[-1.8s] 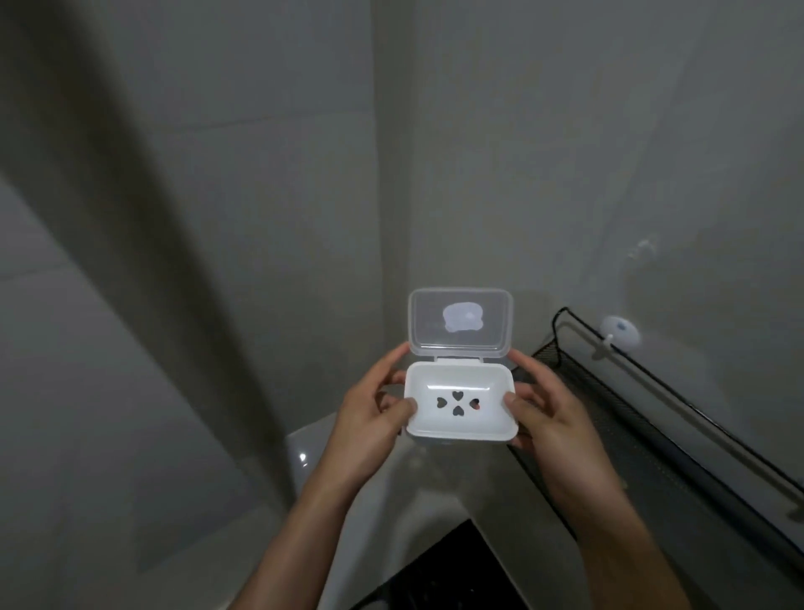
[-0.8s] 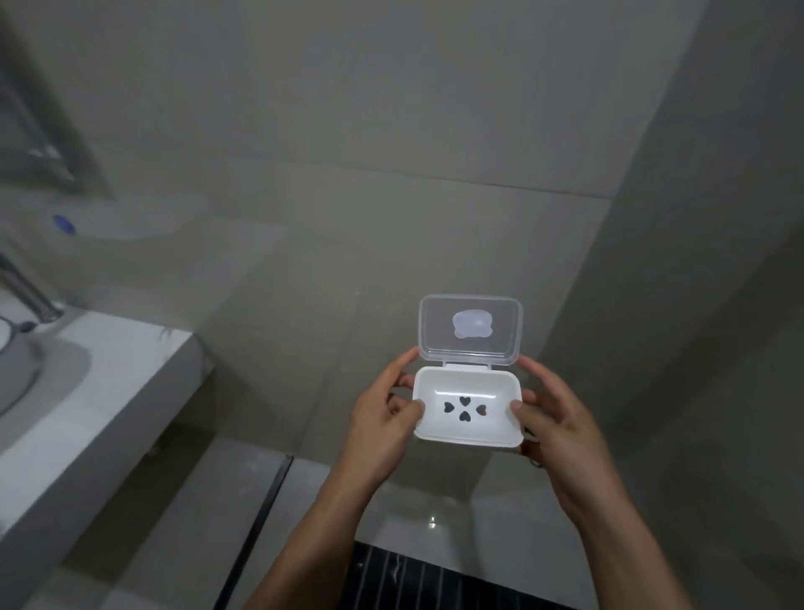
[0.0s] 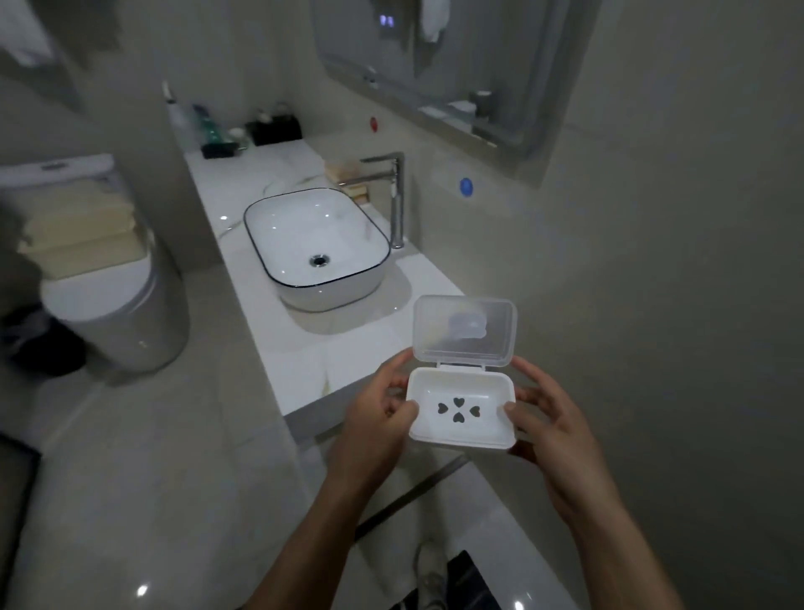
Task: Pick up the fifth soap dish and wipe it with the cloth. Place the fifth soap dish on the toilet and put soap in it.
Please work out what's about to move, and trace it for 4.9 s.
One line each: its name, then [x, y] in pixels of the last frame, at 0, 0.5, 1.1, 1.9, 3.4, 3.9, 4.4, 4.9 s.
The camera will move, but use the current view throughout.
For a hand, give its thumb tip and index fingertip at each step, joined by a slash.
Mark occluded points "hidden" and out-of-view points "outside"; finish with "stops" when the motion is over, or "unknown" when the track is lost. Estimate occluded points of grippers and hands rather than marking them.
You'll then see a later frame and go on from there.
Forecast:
white soap dish with clear lid: [461, 399] [315, 316] [241, 286] [103, 257] [27, 188] [51, 226] [89, 265] [97, 278]
left hand: [409, 411]/[418, 353] [277, 331]/[262, 287] [205, 306]/[190, 269] [68, 274]/[65, 239] [0, 193]/[1, 179] [29, 232]/[27, 219] [72, 272]/[72, 268] [74, 285]/[82, 279]
right hand: [507, 412]/[508, 359] [351, 311]/[337, 273] [277, 279]/[257, 246] [141, 254]/[119, 222] [52, 189]/[44, 170] [71, 225]/[77, 221] [107, 265]/[101, 256] [115, 274]/[112, 273]

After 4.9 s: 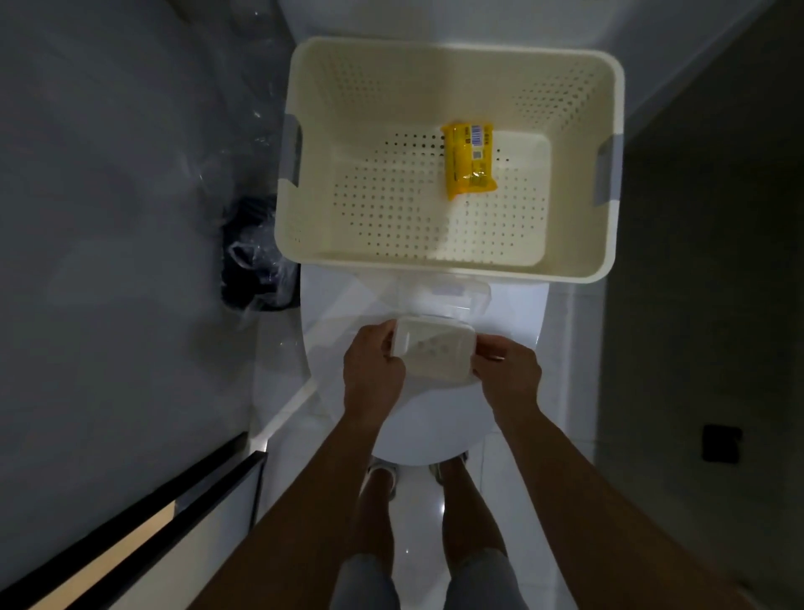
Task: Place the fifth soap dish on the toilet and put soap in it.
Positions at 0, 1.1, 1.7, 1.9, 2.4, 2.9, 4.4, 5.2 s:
yellow wrapped soap bar: [469, 158] [478, 151] [462, 194] [464, 196] [481, 136] [494, 156] [432, 352] [434, 351]
left hand: [385, 362]/[399, 326] [456, 179]/[469, 122] [428, 220]/[438, 191] [444, 221]/[446, 190] [445, 166]/[460, 99] [447, 122]/[444, 165] [409, 348]/[400, 347] [396, 324]/[398, 284]
right hand: [475, 358]/[468, 337] [482, 192]/[488, 164] [478, 221]/[482, 171] [487, 213]/[481, 173] [510, 164]/[516, 112] [521, 152]/[519, 143] [459, 353]/[465, 350] [477, 333]/[497, 299]

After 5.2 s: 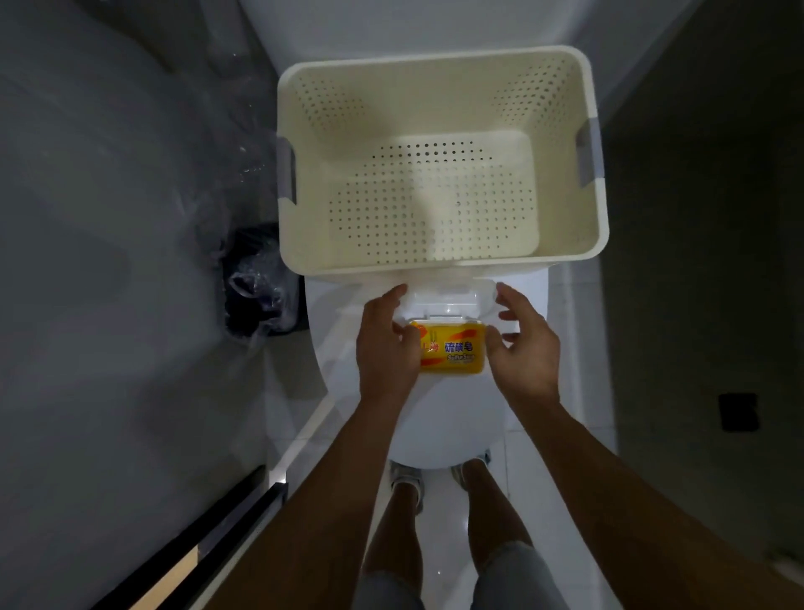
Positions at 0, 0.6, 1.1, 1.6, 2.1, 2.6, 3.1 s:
white soap dish with clear lid: [447, 337] [445, 348] [463, 343] outside hidden hidden hidden
yellow wrapped soap bar: [447, 347] [445, 349] [463, 343] outside hidden hidden hidden
left hand: [406, 325]/[403, 286] [416, 361]/[399, 344] [425, 356]/[418, 341] outside/[756, 290] unknown
right hand: [487, 324]/[501, 288] [477, 360]/[486, 350] [496, 359]/[508, 343] outside unknown

